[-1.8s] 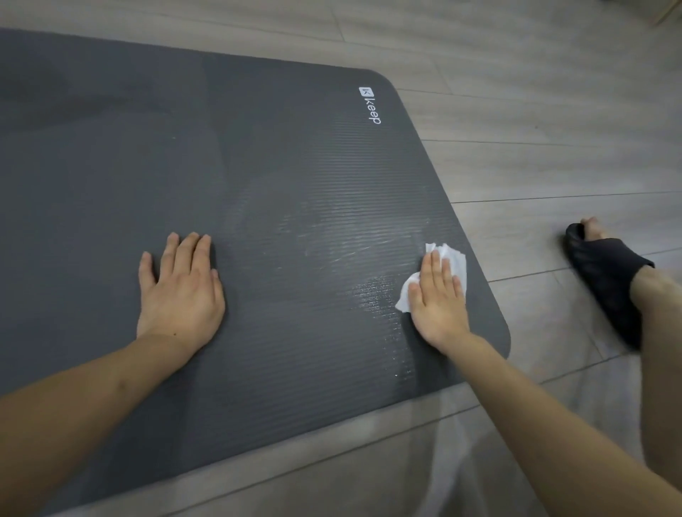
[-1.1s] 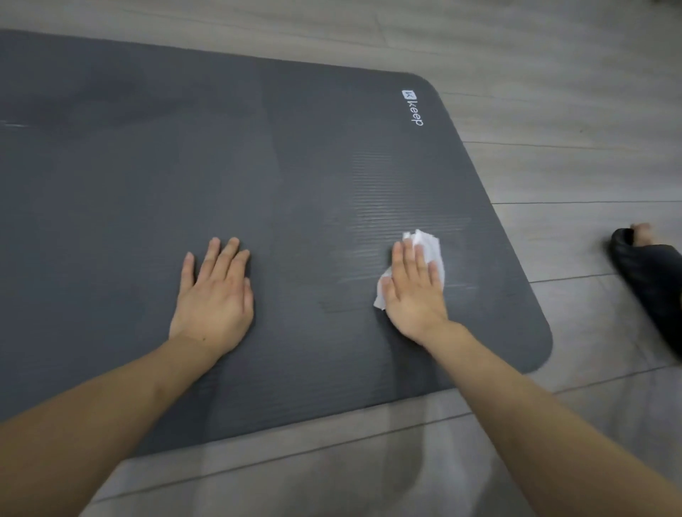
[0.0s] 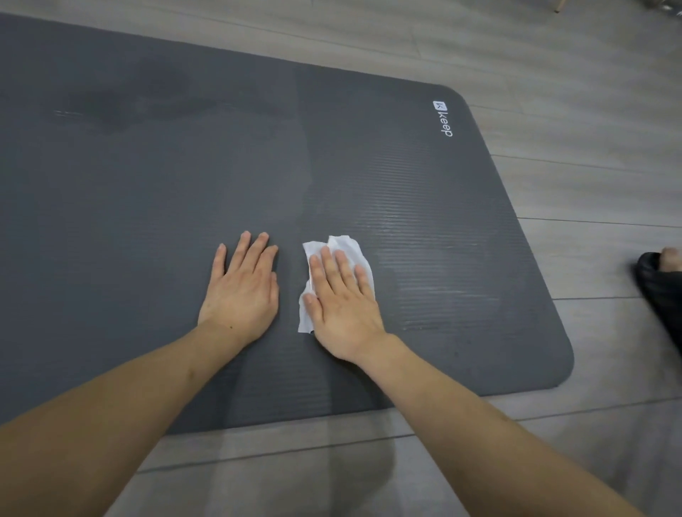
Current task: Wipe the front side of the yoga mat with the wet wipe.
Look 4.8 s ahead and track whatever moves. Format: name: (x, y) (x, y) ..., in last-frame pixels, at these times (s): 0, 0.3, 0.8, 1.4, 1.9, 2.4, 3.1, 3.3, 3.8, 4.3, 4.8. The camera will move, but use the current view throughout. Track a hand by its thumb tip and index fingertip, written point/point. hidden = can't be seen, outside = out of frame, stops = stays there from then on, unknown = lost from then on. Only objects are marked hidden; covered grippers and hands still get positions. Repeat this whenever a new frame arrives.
white wet wipe: (335, 279) (473, 281) (507, 284) (509, 263) (523, 280) (511, 336) (392, 333) (391, 344) (313, 342) (341, 260) (336, 293)
left hand: (270, 271)/(269, 242) (272, 274)/(265, 248) (299, 275)/(293, 252) (345, 282)/(340, 260) (346, 284)/(342, 261) (344, 285)/(348, 264) (262, 308)/(261, 286) (242, 301)/(244, 279) (234, 301)/(236, 278) (234, 301)/(237, 277) (233, 275)/(233, 264)
right hand: (312, 289)/(319, 253) (458, 284)/(469, 261) (490, 290)/(495, 263) (499, 269)/(502, 246) (509, 286)/(518, 262) (493, 340)/(504, 313) (375, 350)/(382, 312) (384, 361)/(380, 321) (295, 365)/(292, 322) (321, 274)/(317, 244) (320, 306)/(314, 271)

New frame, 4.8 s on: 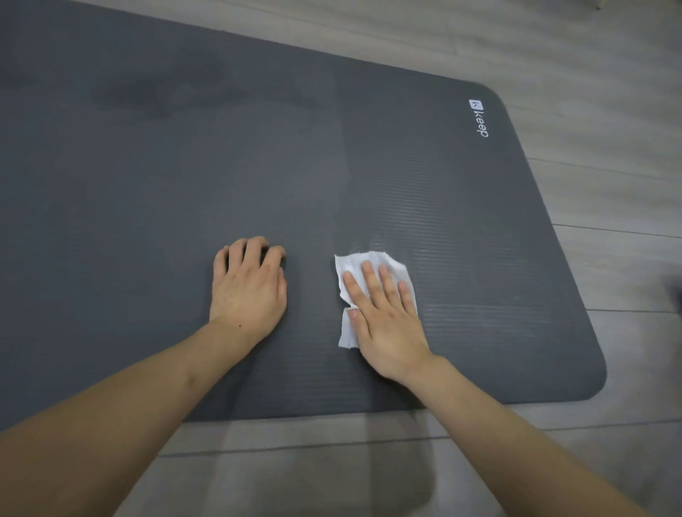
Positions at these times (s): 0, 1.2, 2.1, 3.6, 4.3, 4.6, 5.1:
white wet wipe: (374, 294) (360, 69) (393, 127) (465, 358) (439, 194) (429, 139) (407, 82)
left hand: (273, 270)/(273, 260) (316, 132)/(322, 128) (313, 134)/(319, 130) (338, 292)/(336, 259) (357, 162)/(355, 152) (354, 145)/(349, 138) (354, 148)/(346, 144)
right hand: (358, 307)/(352, 271) (348, 69)/(348, 57) (380, 130)/(377, 111) (447, 369)/(447, 328) (424, 199)/(426, 176) (416, 141)/(418, 122) (394, 81)/(395, 68)

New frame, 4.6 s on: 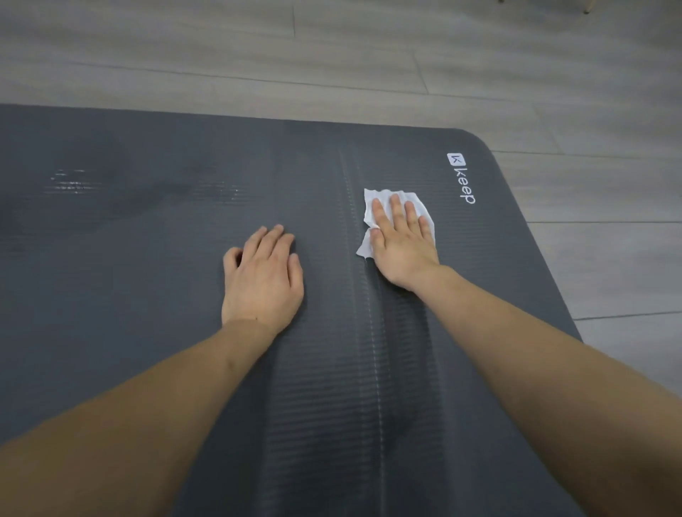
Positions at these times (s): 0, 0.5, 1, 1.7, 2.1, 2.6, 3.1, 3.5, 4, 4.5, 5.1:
white wet wipe: (396, 223) (365, 144) (409, 148) (441, 277) (478, 436) outside (558, 508) (505, 332) (478, 239) (441, 145) (507, 231)
left hand: (291, 256)/(288, 239) (292, 258)/(287, 245) (292, 259)/(287, 246) (286, 292)/(292, 275) (301, 425)/(308, 386) outside/(371, 499) (376, 437)/(379, 388) (387, 306)/(382, 274) (400, 223)/(395, 203) (399, 187)/(395, 180) (422, 243)/(413, 229)
right hand: (379, 229)/(381, 200) (348, 147)/(350, 128) (396, 148)/(396, 130) (423, 287)/(422, 254) (456, 449)/(452, 394) outside outside/(526, 451) (484, 339)/(483, 301) (461, 244)/(461, 215) (429, 147)/(426, 129) (489, 236)/(491, 210)

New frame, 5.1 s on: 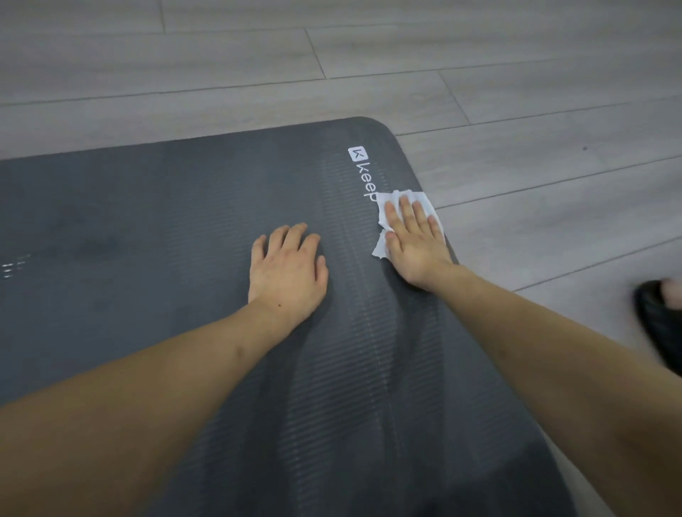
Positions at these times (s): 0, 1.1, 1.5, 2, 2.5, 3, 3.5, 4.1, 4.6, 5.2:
white wet wipe: (408, 223) outside (429, 467) outside outside outside hidden hidden outside outside
left hand: (318, 258)/(312, 241) (358, 480)/(355, 436) (305, 481)/(306, 438) outside/(232, 463) outside outside unknown
right hand: (392, 232)/(392, 203) outside/(522, 489) (402, 481)/(413, 429) outside/(391, 504) outside outside unknown

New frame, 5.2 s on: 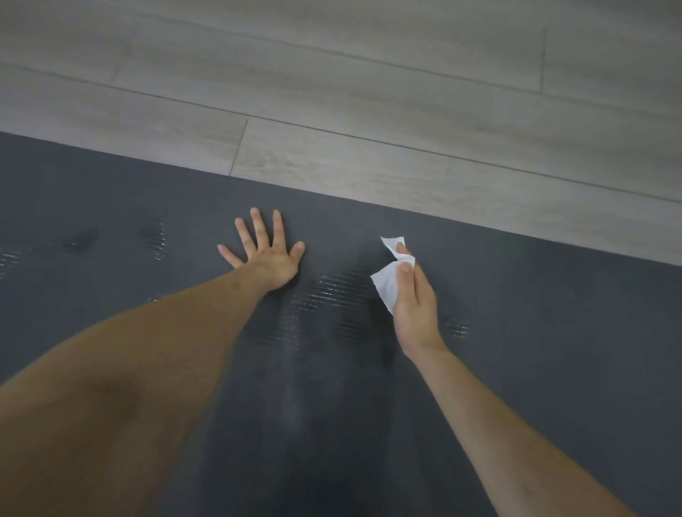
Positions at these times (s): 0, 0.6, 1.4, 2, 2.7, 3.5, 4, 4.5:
white wet wipe: (392, 276) (391, 232) (404, 300) (412, 270) (379, 234) (465, 312) (402, 256) (309, 246)
left hand: (300, 239)/(277, 215) (305, 241)/(276, 214) (300, 248)/(277, 217) (302, 247)/(285, 214) (295, 245)/(284, 212) (294, 245)/(283, 213) (292, 245)/(281, 211) (216, 255)/(229, 227)
right hand: (404, 262)/(393, 251) (385, 240)/(385, 216) (406, 303)/(412, 273) (385, 266)/(403, 239) (356, 238)/(370, 208) (443, 308)/(460, 279) (382, 254)/(391, 226) (292, 250)/(293, 221)

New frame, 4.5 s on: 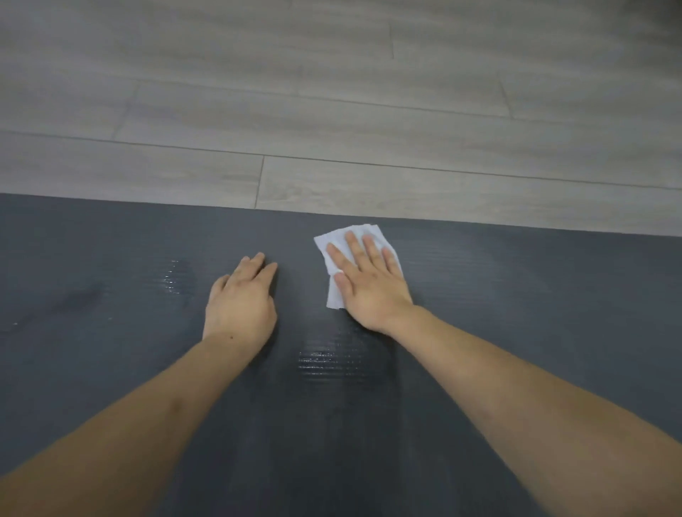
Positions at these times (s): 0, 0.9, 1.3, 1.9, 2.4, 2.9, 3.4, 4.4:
white wet wipe: (358, 263) (351, 289) (494, 316) (568, 341) (538, 308) (407, 342) (335, 319) (314, 400)
left hand: (260, 288)/(268, 258) (268, 291)/(262, 259) (273, 302)/(276, 282) (358, 332)/(355, 300) (357, 335)/(352, 302) (283, 361)/(281, 328) (233, 422)/(241, 389) (239, 425)/(244, 390)
right hand: (342, 270)/(336, 242) (331, 293)/(336, 260) (472, 317)/(483, 288) (551, 343)/(556, 313) (520, 313)/(522, 283) (396, 360)/(378, 324) (324, 339)/(304, 310) (298, 419)/(279, 380)

